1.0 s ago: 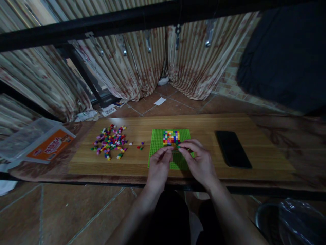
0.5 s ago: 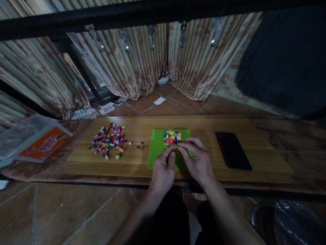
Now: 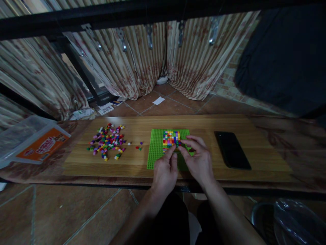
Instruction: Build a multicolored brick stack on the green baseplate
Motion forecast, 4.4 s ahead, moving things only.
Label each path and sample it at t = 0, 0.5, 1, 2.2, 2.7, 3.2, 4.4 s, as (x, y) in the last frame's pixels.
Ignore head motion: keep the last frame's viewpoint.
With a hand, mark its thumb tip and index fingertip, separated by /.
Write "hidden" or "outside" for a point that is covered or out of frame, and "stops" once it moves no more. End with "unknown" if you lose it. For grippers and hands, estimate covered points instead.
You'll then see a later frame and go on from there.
small white brick: hidden hidden hidden (163, 164) (167, 156) (169, 152) hidden
left hand: (176, 155)/(177, 146) (178, 157)/(178, 146) (177, 158)/(174, 145) (159, 149)/(171, 149) (168, 157)/(169, 159) (168, 152)/(168, 153) (173, 143)/(174, 141)
right hand: (181, 147)/(180, 142) (179, 144)/(179, 140) (179, 144)/(178, 139) (167, 165)/(159, 162) (170, 160)/(166, 158) (176, 156)/(171, 155) (186, 142)/(185, 144)

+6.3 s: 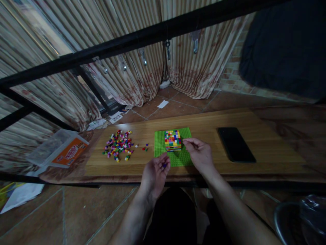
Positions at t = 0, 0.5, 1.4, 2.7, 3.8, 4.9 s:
small purple brick: (164, 165) (167, 158) (170, 148) hidden hidden hidden
left hand: (162, 158)/(166, 154) (173, 159)/(173, 154) (169, 150)/(172, 146) (176, 144)/(178, 143) stops

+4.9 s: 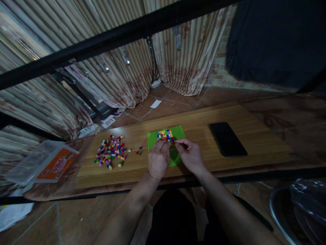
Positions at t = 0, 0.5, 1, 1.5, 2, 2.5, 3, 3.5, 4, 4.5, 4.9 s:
left hand: (169, 146)/(171, 144) (167, 144)/(170, 141) (167, 144)/(169, 142) (167, 142)/(170, 145) (167, 143)/(170, 141) (115, 189)/(117, 181) (123, 173)/(117, 165) (115, 172)/(117, 168) (96, 188)/(101, 186) (96, 184)/(100, 181) (101, 176)/(103, 169)
right hand: (176, 143)/(173, 143) (176, 143)/(173, 142) (175, 143)/(173, 142) (176, 142)/(173, 142) (177, 142)/(174, 142) (174, 151)/(171, 149) (138, 157)/(137, 148) (126, 157)/(126, 154) (116, 158)/(121, 153) (110, 159)/(110, 159) (113, 159)/(111, 158)

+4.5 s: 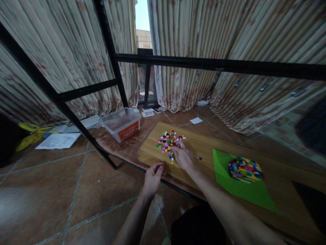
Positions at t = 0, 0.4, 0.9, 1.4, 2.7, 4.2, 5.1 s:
left hand: (165, 166)/(164, 164) (167, 160)/(169, 155) (162, 150)/(163, 146) (165, 148)/(167, 147) (185, 153)/(184, 154) (183, 156)/(183, 160) (162, 158)/(163, 157)
right hand: (174, 150)/(171, 150) (176, 152)/(172, 149) (174, 150)/(173, 149) (179, 146)/(178, 145) (187, 144)/(184, 149) (190, 153)/(190, 156) (167, 149)/(164, 148)

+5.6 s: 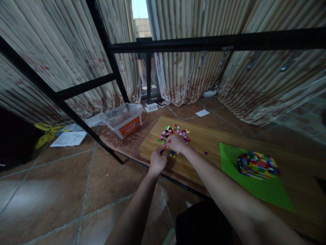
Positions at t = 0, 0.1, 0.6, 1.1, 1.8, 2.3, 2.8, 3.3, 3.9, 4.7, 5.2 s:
long white brick: hidden hidden hidden hidden hidden hidden hidden hidden hidden (271, 177) (269, 164)
left hand: (166, 152)/(168, 149) (167, 152)/(168, 149) (163, 152)/(162, 147) (163, 150)/(163, 147) (176, 147)/(174, 152) (168, 137)/(168, 140) (165, 130)/(169, 126) (166, 124)/(163, 126) (176, 123)/(173, 127) (269, 175)/(260, 176) (263, 166)/(258, 163)
right hand: (167, 144)/(166, 146) (167, 144)/(166, 146) (162, 146)/(163, 146) (167, 141)/(168, 143) (175, 149)/(175, 150) (196, 150)/(190, 154) (203, 159)/(196, 165) (204, 160)/(197, 166) (209, 159)/(201, 165) (272, 180)/(259, 173) (276, 167)/(266, 164)

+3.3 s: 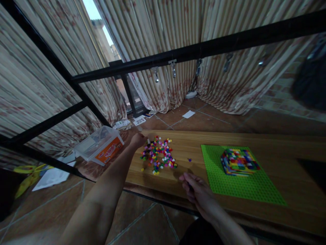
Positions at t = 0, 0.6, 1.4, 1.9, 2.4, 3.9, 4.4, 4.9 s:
long white brick: hidden hidden (246, 178) (244, 162) (242, 161) (240, 160) (240, 159) (243, 159)
left hand: (148, 138)/(146, 141) (154, 136)/(152, 142) (245, 177)/(239, 178) (241, 165)/(238, 162) (238, 163)/(233, 162) (238, 156)/(228, 152) (237, 156)/(228, 153) (222, 161)/(218, 160)
right hand: (183, 172)/(181, 180) (187, 172)/(184, 179) (250, 182)/(238, 175) (253, 164)/(244, 162) (252, 163)/(245, 160) (248, 157)/(247, 160) (248, 156)/(245, 159) (276, 160)/(268, 162)

